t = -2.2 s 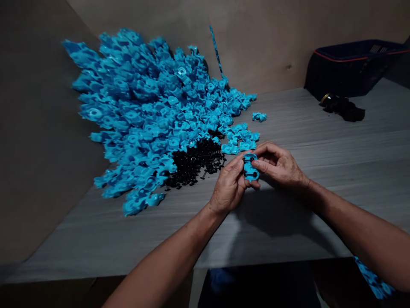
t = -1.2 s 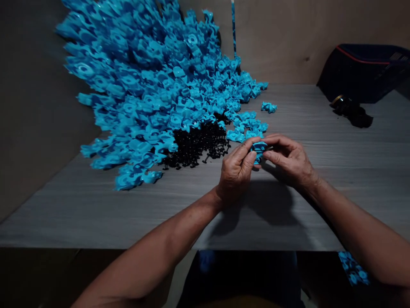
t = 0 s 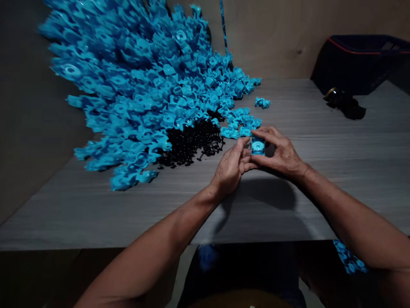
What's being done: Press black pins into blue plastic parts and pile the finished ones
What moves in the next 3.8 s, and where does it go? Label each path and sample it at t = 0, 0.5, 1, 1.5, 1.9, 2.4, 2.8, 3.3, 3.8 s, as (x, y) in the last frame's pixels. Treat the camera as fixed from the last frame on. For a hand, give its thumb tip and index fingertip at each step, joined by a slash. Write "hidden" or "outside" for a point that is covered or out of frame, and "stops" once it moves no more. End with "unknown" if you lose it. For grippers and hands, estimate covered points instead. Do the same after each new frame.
blue plastic part: (258, 146) (278, 124) stops
blue plastic part: hidden hidden hidden hidden hidden hidden (248, 110) (245, 148) (251, 153)
left hand: (240, 134)/(254, 136) (166, 109)/(168, 105) (168, 114)/(174, 111) (236, 141)/(232, 118) (240, 152)/(231, 129) (245, 139)/(247, 127) (242, 118)/(244, 111) (243, 143)/(241, 139) (252, 147)/(253, 138)
right hand: (250, 157)/(247, 132) (271, 131)/(276, 109) (199, 153)/(192, 144) (238, 146)/(230, 132) (253, 148)/(246, 141) (257, 147)/(254, 151) (262, 145)/(259, 149) (261, 143)/(258, 144) (255, 151)/(251, 154)

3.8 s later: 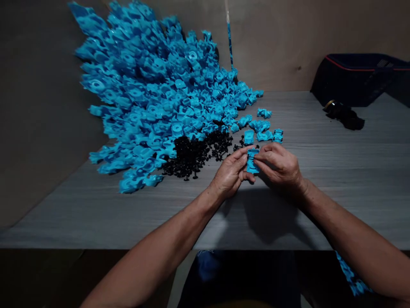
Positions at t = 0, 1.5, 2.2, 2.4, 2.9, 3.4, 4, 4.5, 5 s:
blue plastic part: (252, 162) (244, 154) (251, 159) (251, 159) (243, 153) (243, 153) (242, 151) (248, 157) (251, 160)
black pin: (256, 154) (241, 147) hidden hidden hidden hidden hidden hidden hidden
black pin: hidden (273, 167) (263, 166) (259, 165) (250, 164) (251, 163) (248, 159) (265, 148) hidden
left hand: (253, 156)/(255, 148) (236, 146)/(243, 148) (253, 156)/(254, 148) (252, 154)/(251, 151) (240, 150)/(239, 149) (241, 149)/(239, 149) (238, 148)/(239, 146) (249, 151)/(248, 147) (257, 161)/(252, 148)
right hand: (257, 160)/(252, 162) (276, 173)/(279, 170) (254, 161)/(252, 158) (258, 157)/(257, 159) (250, 171)/(256, 163) (247, 169)/(256, 167) (248, 165)/(254, 163) (260, 155)/(268, 150) (260, 155)/(254, 154)

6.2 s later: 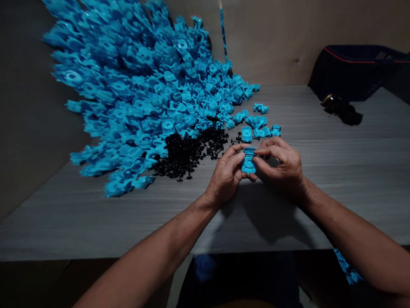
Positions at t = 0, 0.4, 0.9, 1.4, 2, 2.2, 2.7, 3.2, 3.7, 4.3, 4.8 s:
blue plastic part: (249, 161) (247, 160) (247, 159) (248, 160) (247, 162) (245, 165) (269, 140) (280, 139) (291, 136) stops
blue plastic part: (247, 134) (247, 134) (247, 134) (247, 134) (247, 134) (247, 134) (247, 134) (247, 134) (248, 130) (242, 155) (244, 160)
black pin: hidden hidden hidden hidden hidden hidden (259, 160) (261, 158) (254, 157) (260, 141) hidden
left hand: (248, 153)/(248, 148) (249, 152)/(247, 147) (249, 154)/(247, 148) (251, 155)/(248, 149) (249, 155)/(250, 152) (248, 153)/(250, 151) (237, 145)/(243, 142) (259, 175)/(260, 174) (252, 134)/(245, 126) (252, 161)/(238, 150) (259, 166)/(252, 150)
right hand: (255, 156)/(253, 157) (256, 159)/(254, 155) (254, 158)/(255, 157) (254, 157)/(257, 153) (249, 159)/(255, 155) (247, 161)/(256, 157) (274, 135)/(275, 133) (267, 148)/(261, 147) (254, 158)/(252, 160) (267, 142)/(267, 145) (252, 159)/(248, 161)

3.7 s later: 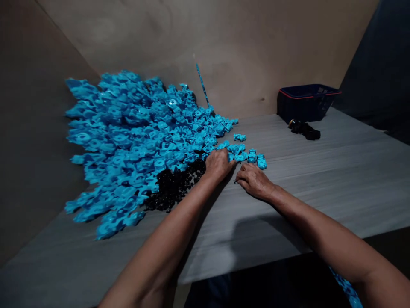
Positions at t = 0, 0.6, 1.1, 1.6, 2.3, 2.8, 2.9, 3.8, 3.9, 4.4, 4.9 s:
blue plastic part: (230, 157) (221, 180) (223, 184) (224, 185) (224, 185) (223, 184) (223, 185) (199, 176) (198, 176) (225, 192) (223, 187)
black pin: (236, 180) (234, 166) hidden hidden hidden hidden hidden hidden hidden hidden hidden
black pin: hidden hidden (232, 165) (232, 165) (232, 165) (232, 165) (232, 165) (232, 165) (232, 165) (234, 166) (238, 173)
left hand: (233, 160)/(227, 154) (230, 184)/(220, 176) (236, 187)/(232, 174) (237, 188)/(232, 176) (223, 178)/(226, 174) (224, 180)/(226, 175) (225, 180)/(227, 176) (208, 173)/(202, 165) (206, 174)/(198, 166) (231, 193)/(232, 188) (228, 190)/(224, 178)
right hand: (238, 180)/(236, 183) (243, 166)/(245, 168) (230, 182)/(227, 184) (230, 182)/(228, 187) (230, 182)/(225, 172) (228, 182)/(230, 177) (227, 182)/(228, 176) (245, 164)/(243, 162) (249, 164)/(244, 159) (241, 176)/(235, 166) (245, 173)/(239, 167)

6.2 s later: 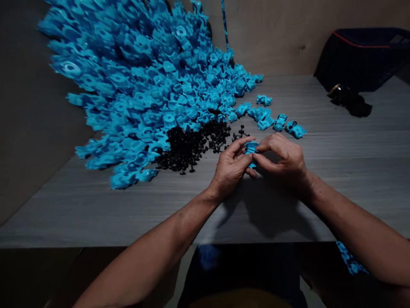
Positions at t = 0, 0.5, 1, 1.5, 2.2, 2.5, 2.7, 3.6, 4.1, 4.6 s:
blue plastic part: (251, 154) (252, 154) (251, 153) (249, 154) (249, 153) (263, 148) (279, 139) (288, 133) stops
blue plastic part: (265, 123) (265, 123) (265, 123) (265, 123) (265, 123) (265, 123) (265, 123) (265, 123) (265, 123) (253, 115)
left hand: (260, 155)/(255, 140) (259, 156)/(255, 142) (254, 148)/(252, 140) (253, 150)/(255, 144) (239, 136)/(253, 137) (251, 151)/(252, 142) (238, 145)/(241, 137) (261, 142)/(258, 140) (262, 127)/(262, 123) (253, 127)/(252, 119)
right hand: (255, 153)/(256, 158) (259, 152)/(258, 158) (257, 153)/(259, 145) (254, 153)/(254, 148) (253, 149)/(252, 144) (267, 142)/(271, 145) (281, 131)/(282, 133) (252, 142)/(251, 138) (258, 142)/(258, 141) (263, 144)/(262, 145)

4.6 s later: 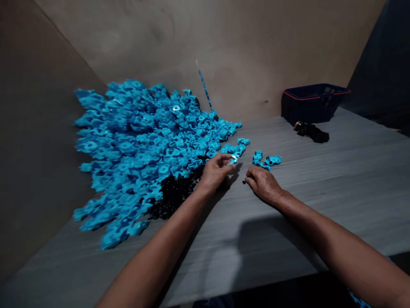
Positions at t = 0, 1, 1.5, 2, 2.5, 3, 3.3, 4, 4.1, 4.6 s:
blue plastic part: (274, 161) (274, 161) (276, 158) (248, 155) (232, 185) (236, 186) (236, 189) stops
blue plastic part: (233, 158) (234, 189) (236, 193) (236, 193) hidden hidden hidden hidden hidden hidden
black pin: (245, 181) (289, 135) (288, 142) (280, 142) (236, 183) hidden hidden hidden hidden hidden
left hand: (235, 167)/(233, 160) (234, 190)/(236, 184) (272, 158)/(272, 150) (263, 155)/(256, 144) (238, 187)/(232, 173) (242, 191)/(239, 177) (233, 184)/(239, 175) stops
right hand: (247, 179)/(246, 180) (291, 139)/(291, 142) (289, 143)/(289, 147) (279, 143)/(282, 145) (239, 183)/(240, 184) (238, 185)/(240, 190) (238, 184)/(240, 189) (236, 182)/(234, 180) stops

